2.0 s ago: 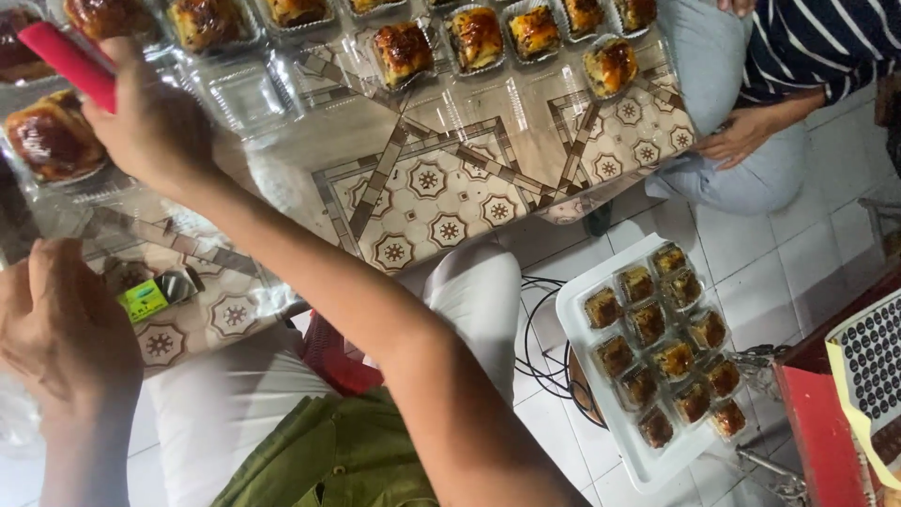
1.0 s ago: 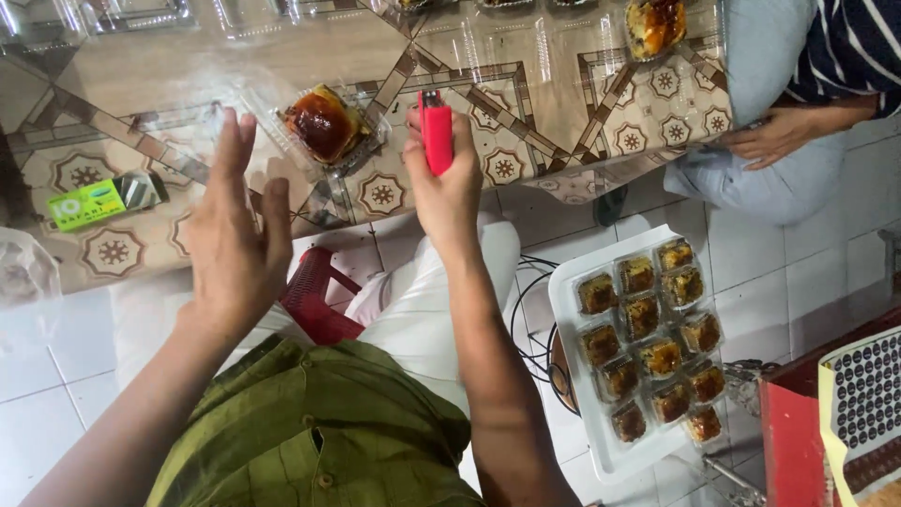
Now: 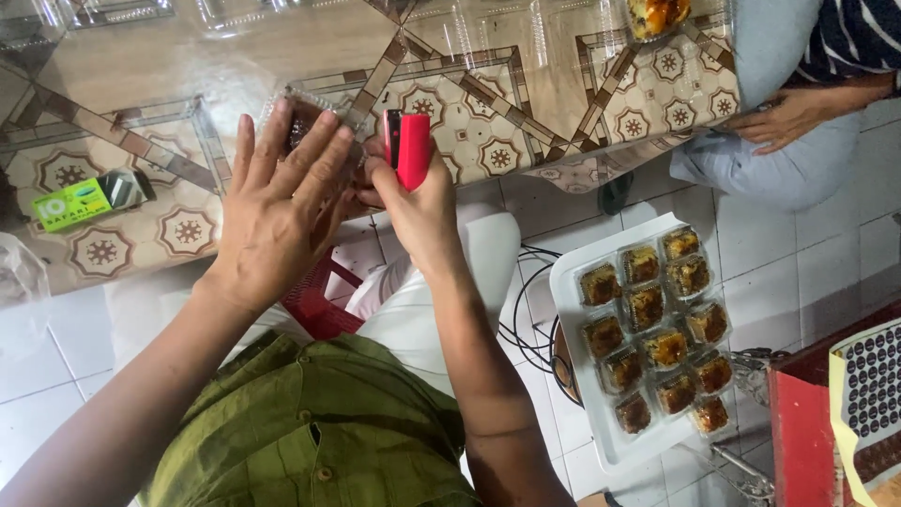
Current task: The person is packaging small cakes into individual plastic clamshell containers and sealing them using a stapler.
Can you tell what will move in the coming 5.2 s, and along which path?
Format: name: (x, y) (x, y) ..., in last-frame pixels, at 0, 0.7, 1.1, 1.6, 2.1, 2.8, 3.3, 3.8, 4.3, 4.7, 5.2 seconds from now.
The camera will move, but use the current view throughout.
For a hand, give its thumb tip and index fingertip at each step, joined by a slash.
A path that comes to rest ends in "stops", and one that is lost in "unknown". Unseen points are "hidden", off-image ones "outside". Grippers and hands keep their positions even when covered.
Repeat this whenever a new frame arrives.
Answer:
red stapler: (410, 148) (405, 105) (397, 112) (424, 193) (420, 201) (429, 199) (429, 199) (429, 199) (366, 139) (357, 143) (365, 140)
clear clamshell container with glazed cake: (313, 134) (311, 132) (311, 136) (323, 165) (337, 160) (351, 158) (352, 156) (353, 157) (340, 153) stops
left hand: (350, 191)/(347, 130) (363, 193)/(360, 139) (358, 201)/(356, 157) (330, 219)/(346, 229) (311, 202)/(326, 213) (314, 193)/(313, 201) (315, 194)/(321, 202) (321, 196)/(323, 202) (316, 195)/(311, 206) (336, 199)/(348, 208) (337, 197)/(343, 212)
right hand: (372, 162)/(374, 141) (374, 120)/(383, 106) (365, 135)/(375, 113) (370, 196)/(392, 182) (374, 205)/(396, 188) (385, 204)/(408, 185) (387, 200)/(408, 183) (389, 202)/(412, 184) (340, 177)/(373, 111) (342, 176)/(370, 115) (347, 174)/(376, 109)

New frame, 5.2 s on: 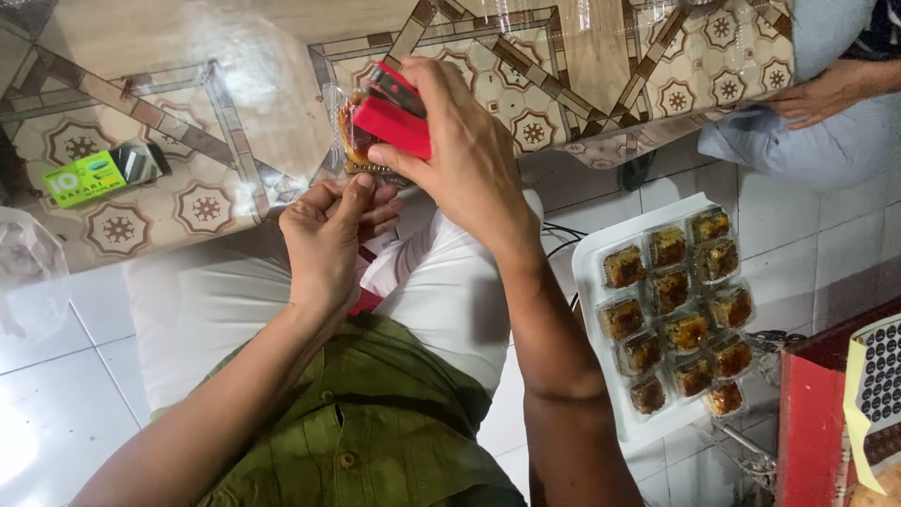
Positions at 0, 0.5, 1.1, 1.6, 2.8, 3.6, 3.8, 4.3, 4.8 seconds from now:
red stapler: (394, 117) (478, 193) (468, 188) (477, 199) (476, 185) (468, 190) (466, 188) (456, 197) (458, 197)
left hand: (362, 177)/(367, 193) (371, 182)/(376, 192) (375, 189)/(375, 195) (379, 189)/(379, 195) (383, 195)/(382, 204) (386, 194)/(388, 199) stops
right hand: (375, 153)/(408, 83) (428, 186)/(450, 173) (418, 181)/(440, 167) (434, 185)/(454, 175) (431, 176)/(453, 165) (418, 182)/(441, 166) (416, 182)/(438, 165) (396, 197)/(418, 185) (394, 197)/(414, 192)

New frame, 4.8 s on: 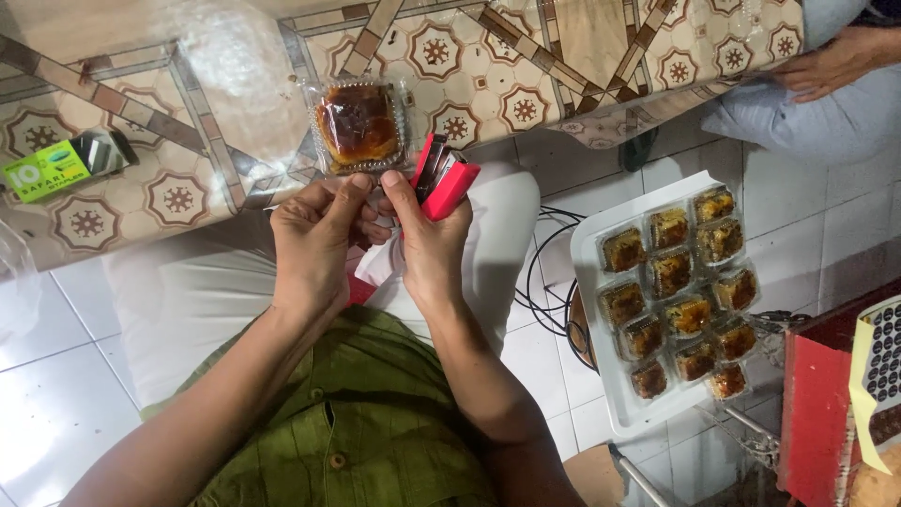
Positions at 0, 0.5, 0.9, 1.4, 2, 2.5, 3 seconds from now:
red stapler: (443, 180) (407, 230) (391, 217) (394, 206) (395, 223) (396, 223) (432, 232)
clear clamshell container with glazed cake: (360, 125) (359, 128) (354, 129) (352, 134) (352, 130) (355, 130) (336, 131)
left hand: (369, 173)/(372, 186) (369, 181)/(373, 193) (369, 181)/(374, 197) (371, 177)/(377, 202) (390, 183)/(400, 196) (382, 180)/(396, 204) (317, 177)/(328, 188)
right hand: (375, 181)/(397, 176) (419, 216)/(397, 206) (391, 207)/(385, 200) (397, 204)/(388, 197) (397, 210)/(383, 205) (402, 208)/(387, 206) (439, 220)/(425, 211)

